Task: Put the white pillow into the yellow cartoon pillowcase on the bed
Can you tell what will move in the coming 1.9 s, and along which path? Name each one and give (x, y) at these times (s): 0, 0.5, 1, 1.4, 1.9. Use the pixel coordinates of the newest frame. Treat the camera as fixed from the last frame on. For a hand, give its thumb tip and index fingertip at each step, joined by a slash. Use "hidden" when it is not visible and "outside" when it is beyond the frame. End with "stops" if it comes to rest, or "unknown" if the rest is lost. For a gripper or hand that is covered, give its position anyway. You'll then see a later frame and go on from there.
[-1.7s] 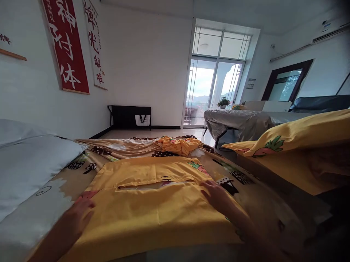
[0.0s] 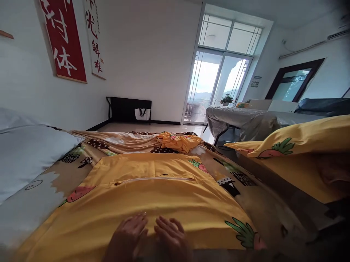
left hand: (141, 230)/(147, 220) (126, 232)/(138, 222) (124, 181)/(127, 178) (124, 183)/(123, 184) (125, 177)/(124, 181)
right hand: (160, 233)/(155, 228) (172, 252)/(165, 250) (180, 181)/(175, 176) (183, 177)/(184, 182) (182, 174)/(184, 178)

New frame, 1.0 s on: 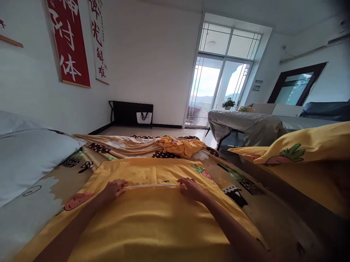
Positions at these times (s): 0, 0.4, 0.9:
left hand: (124, 188)/(127, 183) (124, 189)/(123, 191) (125, 183)/(124, 187)
right hand: (183, 188)/(177, 183) (186, 184)/(187, 190) (185, 180)/(187, 184)

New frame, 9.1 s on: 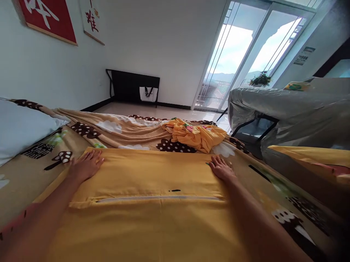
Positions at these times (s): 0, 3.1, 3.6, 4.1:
yellow cartoon pillowcase: (160, 218) (151, 221) (154, 217) (148, 237)
left hand: (102, 158)/(100, 151) (92, 204)/(96, 185) unknown
right hand: (210, 162)/(212, 156) (209, 203)/(205, 187) (241, 261)/(230, 231) (209, 246)/(199, 223)

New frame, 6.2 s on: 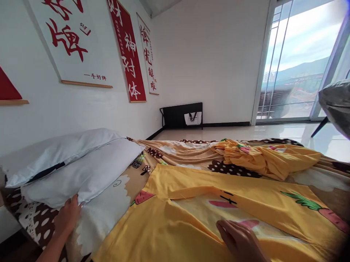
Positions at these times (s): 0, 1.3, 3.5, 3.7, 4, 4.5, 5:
yellow cartoon pillowcase: (211, 229) (260, 261) hidden hidden hidden hidden hidden
white pillow: (90, 173) hidden (182, 182) (198, 179) outside hidden (346, 248)
right hand: (219, 227)/(216, 231) (224, 230)/(225, 243) (190, 216)/(183, 189) (222, 202)/(213, 186) unknown

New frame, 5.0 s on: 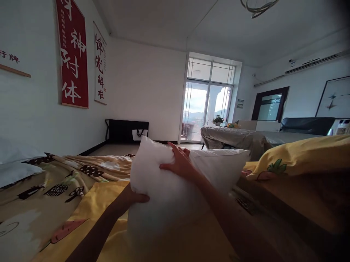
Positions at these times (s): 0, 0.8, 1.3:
yellow cartoon pillowcase: (118, 233) (136, 260) outside
white pillow: (183, 186) (191, 184) (180, 182)
right hand: (160, 166)/(167, 144) (142, 235)/(133, 210) (148, 226)/(138, 201)

